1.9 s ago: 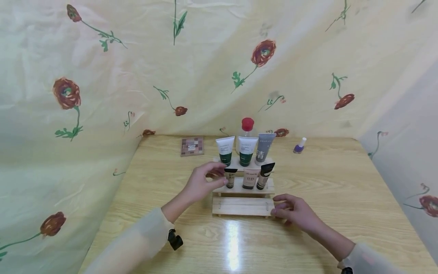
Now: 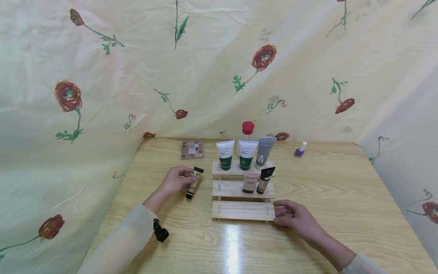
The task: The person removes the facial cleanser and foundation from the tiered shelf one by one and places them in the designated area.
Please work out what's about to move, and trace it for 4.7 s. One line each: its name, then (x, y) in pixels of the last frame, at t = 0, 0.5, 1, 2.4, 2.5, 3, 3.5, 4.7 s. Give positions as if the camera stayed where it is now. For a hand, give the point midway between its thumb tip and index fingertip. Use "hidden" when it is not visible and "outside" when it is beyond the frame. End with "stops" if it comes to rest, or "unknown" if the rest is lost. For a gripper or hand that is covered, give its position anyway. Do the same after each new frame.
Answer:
pink BB cream tube: (250, 183) (250, 183) (250, 183) (250, 183) (250, 183) (236, 184) (191, 179) (179, 183)
left hand: (202, 176) (204, 177) (203, 178) (256, 182) (255, 183) (240, 180) (196, 173) (186, 176)

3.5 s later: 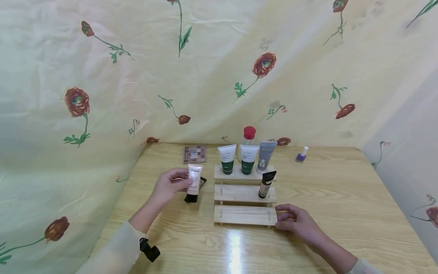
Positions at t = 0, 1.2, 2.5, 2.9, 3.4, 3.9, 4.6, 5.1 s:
pink BB cream tube: (194, 183) (181, 187) stops
black and beige foundation tube: (266, 184) (266, 184) (266, 184) (266, 184) (266, 184) (267, 184) (209, 181) (171, 177)
left hand: (198, 177) (188, 180) (232, 181) (263, 183) (275, 182) (274, 182) (216, 174) (178, 168)

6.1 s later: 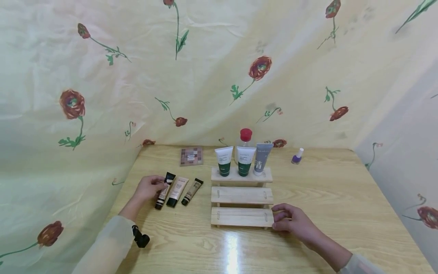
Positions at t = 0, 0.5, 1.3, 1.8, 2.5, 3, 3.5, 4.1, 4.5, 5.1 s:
white and green cleanser tube: (224, 161) (224, 161) (224, 161) (224, 161) (224, 162) (213, 171) (194, 206) (183, 222) (182, 224) (181, 225)
left hand: (173, 182) (172, 185) (201, 165) (226, 161) (229, 160) (216, 168) (198, 200) (189, 214) (187, 217) (185, 218)

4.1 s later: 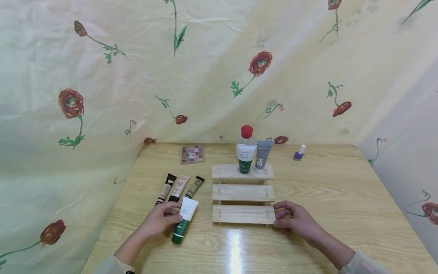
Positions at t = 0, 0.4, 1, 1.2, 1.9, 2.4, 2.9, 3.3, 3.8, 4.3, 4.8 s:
white and green cleanser tube: (184, 220) (183, 223) (181, 223) (181, 223) (179, 229) stops
white and green cleanser tube: (246, 158) (246, 158) (246, 158) (246, 158) (246, 158) (246, 158) (246, 159) (245, 159) (232, 160) (192, 176) (169, 206)
left hand: (190, 212) (188, 215) (186, 216) (186, 215) (209, 175) (244, 158) (251, 157) (250, 157) (237, 155) (196, 171) (174, 199)

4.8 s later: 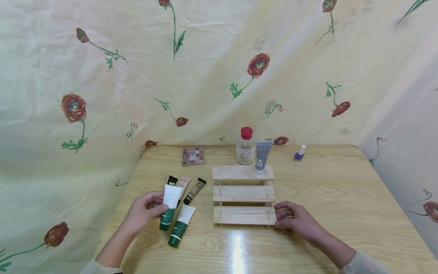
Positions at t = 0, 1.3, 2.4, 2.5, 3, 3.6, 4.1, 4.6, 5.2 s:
white and green cleanser tube: (170, 207) (165, 229) hidden hidden hidden hidden hidden (163, 228) (163, 228)
grey cleanser tube: (263, 157) (263, 157) (263, 157) (263, 157) (262, 157) (261, 157) (232, 168) (173, 190) (145, 219)
left hand: (175, 200) (171, 221) (234, 163) (244, 160) (267, 153) (266, 154) (237, 165) (178, 186) (151, 211)

